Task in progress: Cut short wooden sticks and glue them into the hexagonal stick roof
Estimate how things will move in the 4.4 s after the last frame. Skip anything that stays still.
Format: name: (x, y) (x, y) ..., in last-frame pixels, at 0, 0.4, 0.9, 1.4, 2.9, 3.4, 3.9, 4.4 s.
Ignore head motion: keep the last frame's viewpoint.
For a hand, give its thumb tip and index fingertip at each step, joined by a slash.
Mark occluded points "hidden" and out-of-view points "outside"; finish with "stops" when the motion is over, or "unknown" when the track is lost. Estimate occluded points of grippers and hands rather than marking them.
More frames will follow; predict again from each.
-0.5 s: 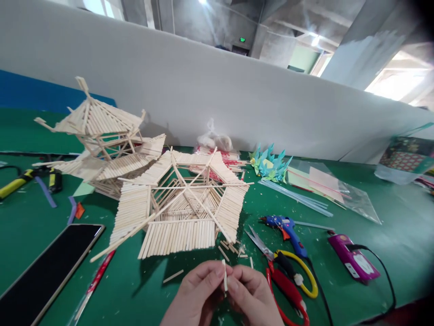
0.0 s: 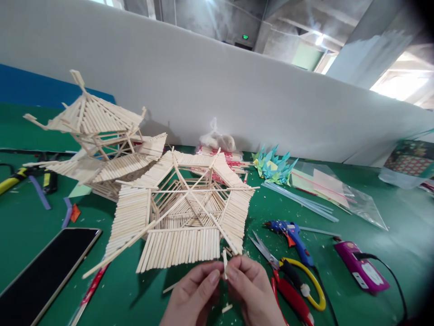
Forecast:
short wooden stick: (225, 264) (222, 250) (221, 246) stops
left hand: (223, 271)/(221, 266) (218, 253)/(218, 247) (217, 251)/(214, 260) (213, 251)/(208, 272) (224, 257)/(224, 254) (223, 255)/(225, 252) (225, 252)/(226, 270) (231, 254)/(227, 272)
right hand: (227, 269)/(227, 280) (226, 253)/(228, 267) (222, 250)/(222, 256) (222, 249)/(218, 248) (250, 249)/(236, 264) (235, 248)/(223, 237) (231, 249)/(221, 243) (231, 249)/(220, 243)

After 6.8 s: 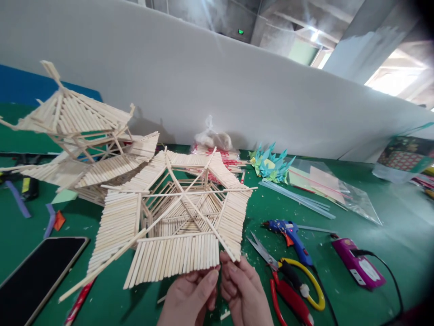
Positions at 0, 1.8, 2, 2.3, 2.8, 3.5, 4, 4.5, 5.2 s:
short wooden stick: (163, 299) (163, 299) (163, 299) (163, 299) (211, 319) (232, 295) (226, 275) (224, 263) (222, 260)
left hand: (222, 271)/(219, 270) (208, 314)/outside outside (155, 309)/(169, 291) (208, 323)/outside (235, 299)/(230, 322) unknown
right hand: (230, 264)/(222, 258) (239, 276)/(236, 269) (250, 292)/(249, 279) (254, 300)/(251, 287) (234, 319)/(227, 312) (236, 298)/(232, 295) (230, 288)/(225, 287) (227, 270)/(227, 274) (225, 261)/(227, 270)

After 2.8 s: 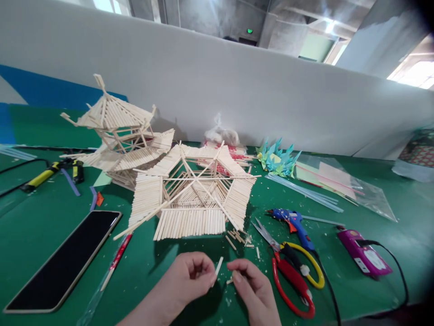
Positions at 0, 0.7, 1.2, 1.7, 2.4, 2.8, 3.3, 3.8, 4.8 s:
short wooden stick: (217, 271) (234, 252) (229, 236) (227, 228) (225, 225) stops
left hand: (215, 272)/(210, 285) (236, 254)/(232, 271) unknown
right hand: (235, 271)/(230, 268) (237, 254)/(234, 254) (232, 246)/(228, 248) (230, 235)/(230, 240) (229, 227)/(230, 236) (229, 228)/(229, 238) (229, 228)/(230, 238) (228, 226)/(227, 235) (228, 225)/(223, 227)

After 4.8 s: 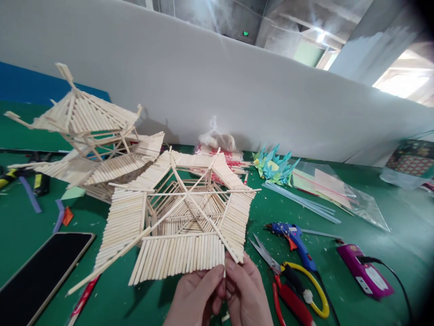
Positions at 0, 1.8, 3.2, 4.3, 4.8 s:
short wooden stick: (224, 261) hidden (226, 297) (234, 304) (232, 299)
tiny wooden stick offcut: hidden (258, 278) (260, 279) (237, 297) (248, 270)
right hand: (227, 258)/(221, 258) (279, 280)/(276, 271) (264, 280)/(256, 283) (236, 301)/(231, 276) (256, 278)/(246, 269)

